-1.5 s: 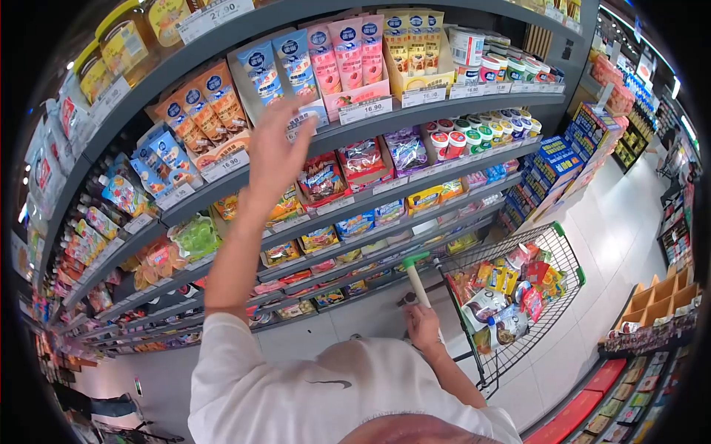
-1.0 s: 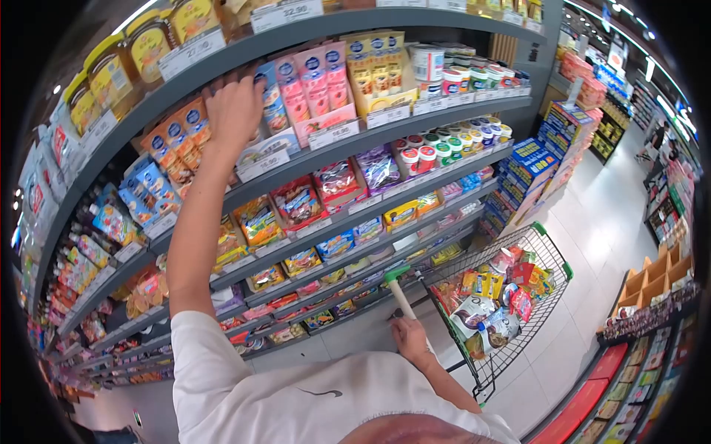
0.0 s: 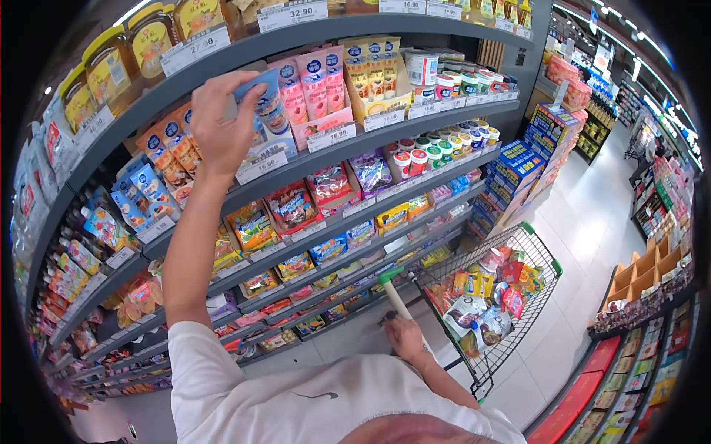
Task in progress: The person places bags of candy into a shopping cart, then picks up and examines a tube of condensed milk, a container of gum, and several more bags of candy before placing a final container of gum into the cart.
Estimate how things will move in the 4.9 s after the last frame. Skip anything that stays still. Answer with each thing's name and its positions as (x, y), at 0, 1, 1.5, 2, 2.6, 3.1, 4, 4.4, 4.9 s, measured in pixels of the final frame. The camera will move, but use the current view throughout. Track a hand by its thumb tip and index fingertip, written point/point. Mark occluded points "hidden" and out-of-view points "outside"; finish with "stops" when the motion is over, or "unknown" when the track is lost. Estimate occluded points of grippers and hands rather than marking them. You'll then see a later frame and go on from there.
blue condensed milk tube: (268, 103) (366, 269) (376, 262) (384, 269) (381, 269) (385, 280) (470, 299) (488, 317) (516, 303)
left hand: (259, 88)/(252, 77) (335, 240)/(340, 217) (353, 247)/(361, 227) (351, 254)/(358, 234) (349, 251)/(362, 237) (372, 264)/(364, 239) (396, 329)/(401, 321) (399, 328)/(403, 321) (412, 317)/(414, 312)
right hand: (390, 329)/(387, 326) (407, 289)/(380, 289) (391, 310)/(405, 285) (405, 310)/(421, 282) (403, 310)/(419, 284) (413, 309)/(383, 309) (465, 312)/(460, 312) (489, 324)/(489, 327) (427, 313)/(438, 296)

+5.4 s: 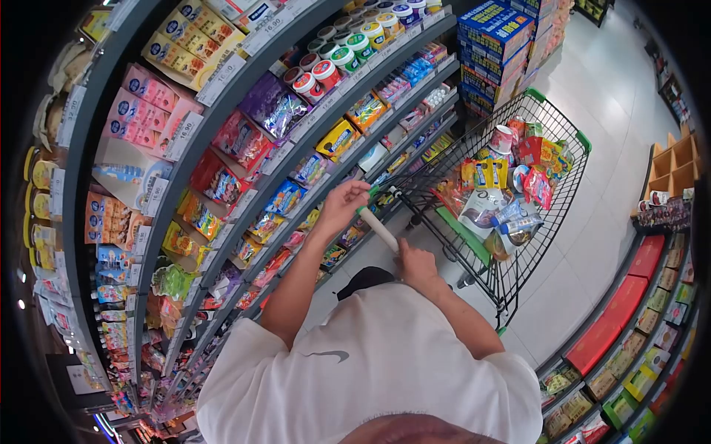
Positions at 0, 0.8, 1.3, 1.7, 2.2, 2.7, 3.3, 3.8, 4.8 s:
red gum container with white lid: (308, 87) (324, 70) (304, 69) (318, 125) (319, 125) (349, 124) (405, 136) (435, 144) (454, 151)
wire shopping cart with green trim: (502, 194) (509, 178) (504, 170) (502, 167) (500, 166) (515, 163) stops
left hand: (366, 197)/(368, 188) (337, 76)/(322, 61) (312, 70)/(295, 59) (294, 108)/(322, 100) (306, 103)/(339, 96) (323, 108)/(350, 94) (385, 131)/(383, 116) (412, 141)/(413, 120) (428, 163)/(430, 132)
right hand: (398, 262)/(401, 243) (422, 233)/(425, 218) (423, 222)/(429, 210) (422, 219)/(427, 208) (420, 222)/(426, 209) (398, 193)/(395, 168) (407, 167)/(418, 140) (466, 155)/(428, 161) (443, 187)/(463, 154)

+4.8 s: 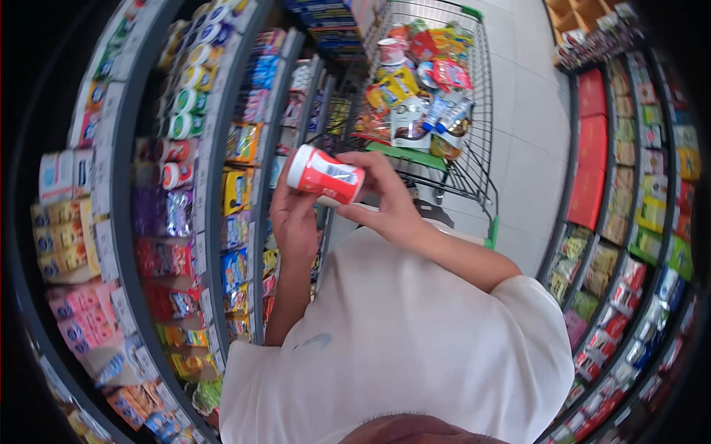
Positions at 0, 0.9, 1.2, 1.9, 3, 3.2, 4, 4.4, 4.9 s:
red gum container with white lid: (328, 175) (453, 131) (452, 147) (455, 138) stops
yellow candy bag: (235, 190) (235, 190) (235, 190) (235, 190) (246, 207) (265, 219) (285, 241) (291, 208) (286, 213)
left hand: (315, 191)/(299, 154) (376, 214)/(370, 181) (375, 211)/(368, 182) (252, 203)/(236, 202) (237, 220)/(237, 217) (233, 232)/(239, 224) (248, 220)/(269, 191) (238, 229)/(264, 197) (251, 225)/(268, 212)
right hand: (342, 211)/(342, 162) (447, 144)/(448, 139) (443, 148)/(449, 134) (379, 180)/(370, 174) (388, 176)/(378, 170) (384, 170)/(374, 164) (321, 230)/(314, 219) (322, 225)/(316, 204) (324, 232)/(314, 209)

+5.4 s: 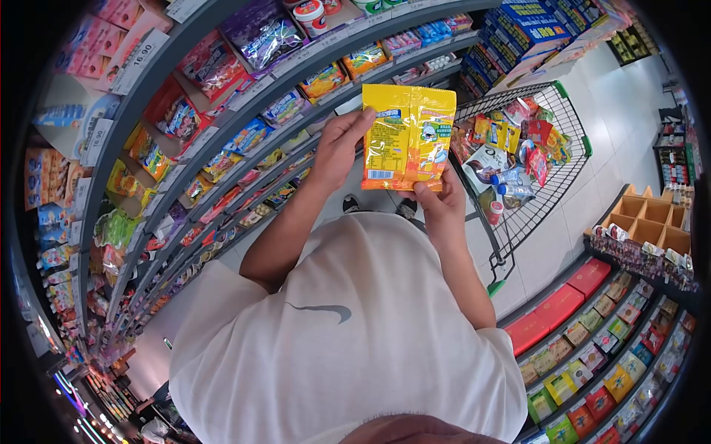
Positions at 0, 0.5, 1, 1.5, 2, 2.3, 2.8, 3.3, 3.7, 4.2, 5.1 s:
yellow candy bag: (408, 138) (440, 157) (436, 145) (417, 188) (505, 168) (486, 176) stops
blue candy bag: (248, 137) (248, 137) (248, 137) (248, 137) (248, 137) (248, 137) (248, 137) (248, 137) (248, 139) (248, 137) (305, 131)
left hand: (368, 112)/(387, 121) (408, 144)/(412, 110) (414, 156)/(419, 153) (393, 142)/(410, 143) (385, 155)/(393, 151) (370, 156)/(377, 152) (327, 149)/(333, 145) (243, 157)/(234, 156) (239, 144)/(233, 145) (239, 148)/(238, 144) (274, 129)/(286, 128)
right hand: (417, 181)/(423, 158) (443, 177)/(418, 174) (437, 174)/(404, 183) (446, 192)/(432, 179) (512, 191)/(515, 187) (491, 192)/(498, 187) (424, 180)/(424, 166) stops

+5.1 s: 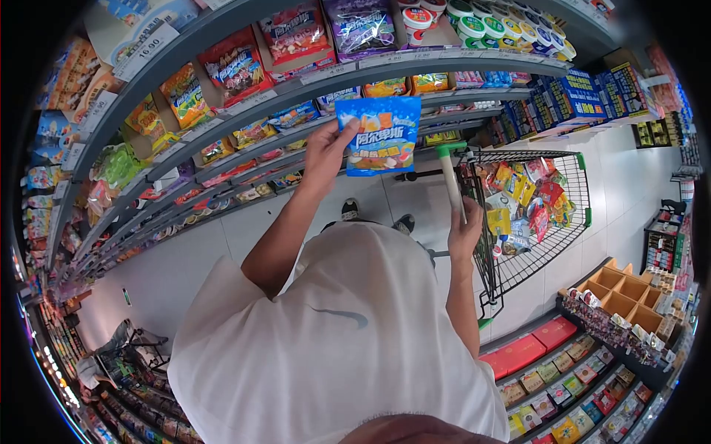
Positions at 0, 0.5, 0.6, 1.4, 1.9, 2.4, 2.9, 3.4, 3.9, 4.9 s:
blue candy bag: (379, 135) (411, 151) (417, 153) (416, 157) (431, 171) (439, 170) (433, 174) (451, 196) (529, 229) (533, 236)
left hand: (354, 122)/(363, 125) (387, 125)/(398, 129) (391, 128)/(400, 133) (385, 124)/(398, 126) (410, 149)/(423, 152) (404, 152)/(406, 143) (407, 154)/(411, 150) (432, 189)/(436, 180) (451, 222)/(455, 216) (461, 205)/(463, 200)
right hand: (456, 210)/(465, 201) (448, 194)/(446, 178) (442, 193)/(442, 176) (438, 206)/(451, 180) (435, 214)/(452, 179) (473, 205)/(459, 181) (465, 206)/(455, 188) (478, 222)/(470, 210) (531, 252)/(528, 243) (458, 233)/(475, 224)

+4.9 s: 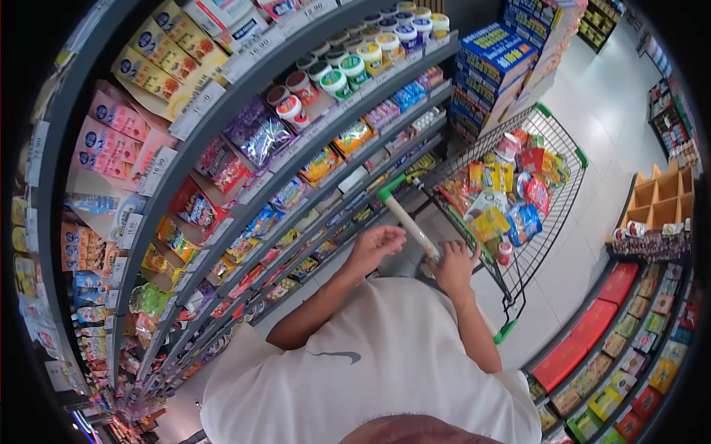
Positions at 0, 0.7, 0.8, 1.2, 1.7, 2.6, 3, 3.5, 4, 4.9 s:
light purple candy bag: (289, 192) (289, 192) (289, 192) (289, 192) (291, 192) (335, 227) (369, 241) (387, 205) (409, 191) (435, 194)
wire shopping cart with green trim: (502, 203) (510, 198) (509, 199) (512, 197) (514, 193) stops
left hand: (399, 240)/(403, 234) (423, 234)/(423, 229) (420, 229)/(421, 225) (354, 197)/(350, 190) (280, 197)/(272, 190) (313, 230)/(310, 222) (338, 230)/(337, 217) (373, 237)/(377, 223) (381, 212)/(395, 215) (422, 233)/(421, 215)
right hand: (430, 261)/(442, 244) (433, 262)/(440, 246) (435, 262)/(442, 246) (443, 258)/(452, 243) (449, 250)/(457, 235) (430, 243)/(439, 216) (387, 250)/(384, 239) (398, 233)/(400, 221) (424, 222)/(420, 211) (458, 202)/(448, 199)

